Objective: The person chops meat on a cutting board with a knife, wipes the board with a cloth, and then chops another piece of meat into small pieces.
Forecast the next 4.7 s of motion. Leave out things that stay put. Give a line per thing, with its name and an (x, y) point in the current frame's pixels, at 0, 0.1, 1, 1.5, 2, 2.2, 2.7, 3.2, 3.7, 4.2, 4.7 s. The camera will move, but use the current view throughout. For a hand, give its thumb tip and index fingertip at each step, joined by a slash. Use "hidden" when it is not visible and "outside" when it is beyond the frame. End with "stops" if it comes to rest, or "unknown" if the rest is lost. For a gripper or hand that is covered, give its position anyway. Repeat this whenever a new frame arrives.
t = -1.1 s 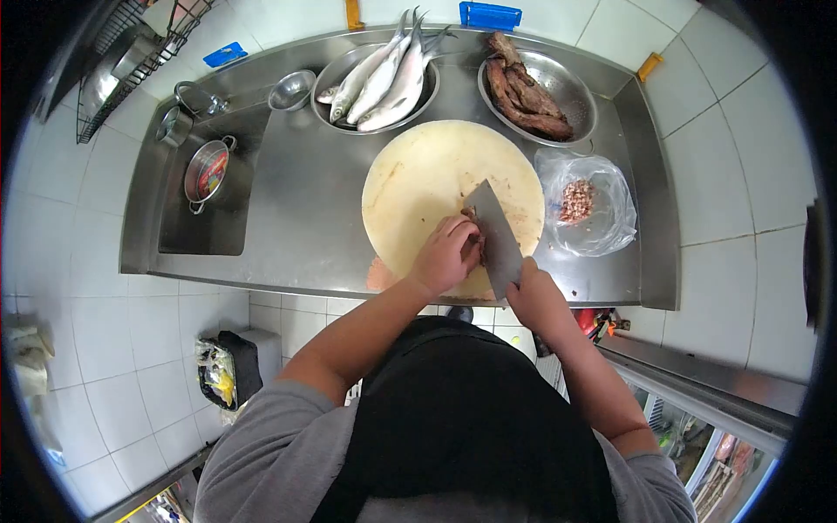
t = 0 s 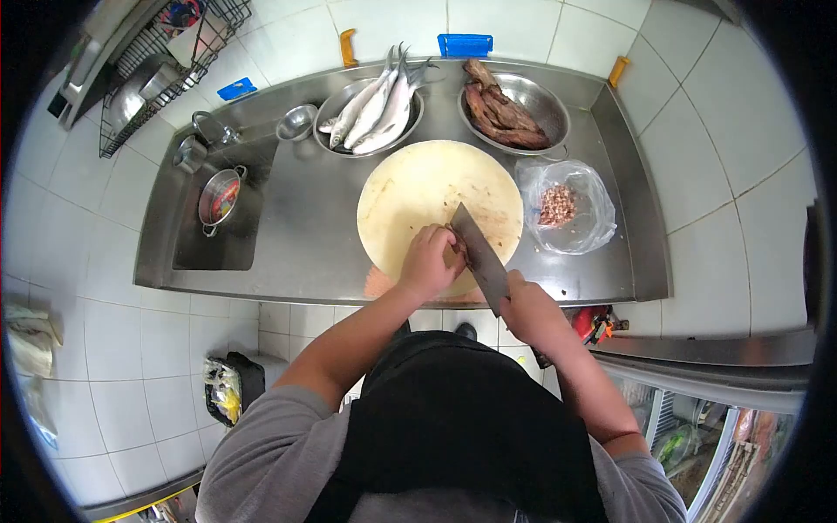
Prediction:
steel cleaver: (481, 259) (489, 256) (498, 244) (483, 224) (494, 245) (482, 234) (486, 250) (487, 270) (501, 239) stops
small chunk of cured meat: (456, 246) (459, 246) (466, 245) (463, 245) (466, 247) (462, 246) (461, 248) (459, 235) (470, 232) stops
left hand: (460, 256)/(451, 241) (461, 256)/(453, 241) (472, 253)/(467, 235) (469, 254)/(464, 235) (471, 252)/(466, 234) (467, 251)/(464, 232) (468, 253)/(465, 236) (464, 248)/(454, 233) (474, 243)/(455, 210) (475, 237)/(457, 210) unknown
right hand: (505, 298)/(515, 287) (515, 299)/(522, 288) (521, 276)/(530, 268) (499, 248)/(505, 240) (514, 282)/(525, 271) (498, 265)/(510, 256) (502, 281)/(508, 271) (521, 316)/(524, 309) (521, 278)/(533, 268) (522, 269)/(531, 259) (525, 268)/(531, 259)

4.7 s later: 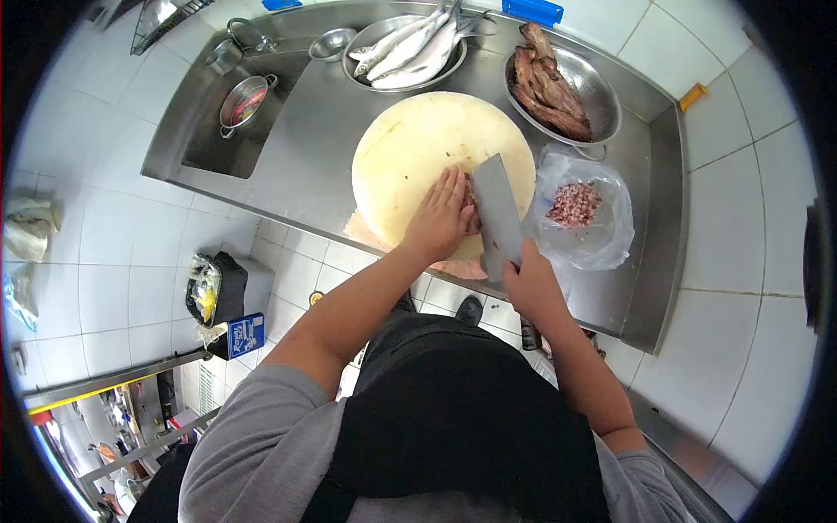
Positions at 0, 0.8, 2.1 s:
steel cleaver: (498, 218) (488, 201) (452, 222)
small chunk of cured meat: (468, 205) (467, 205) (426, 191)
right hand: (508, 261)/(519, 254) (493, 234)/(501, 223) (476, 270)/(484, 258)

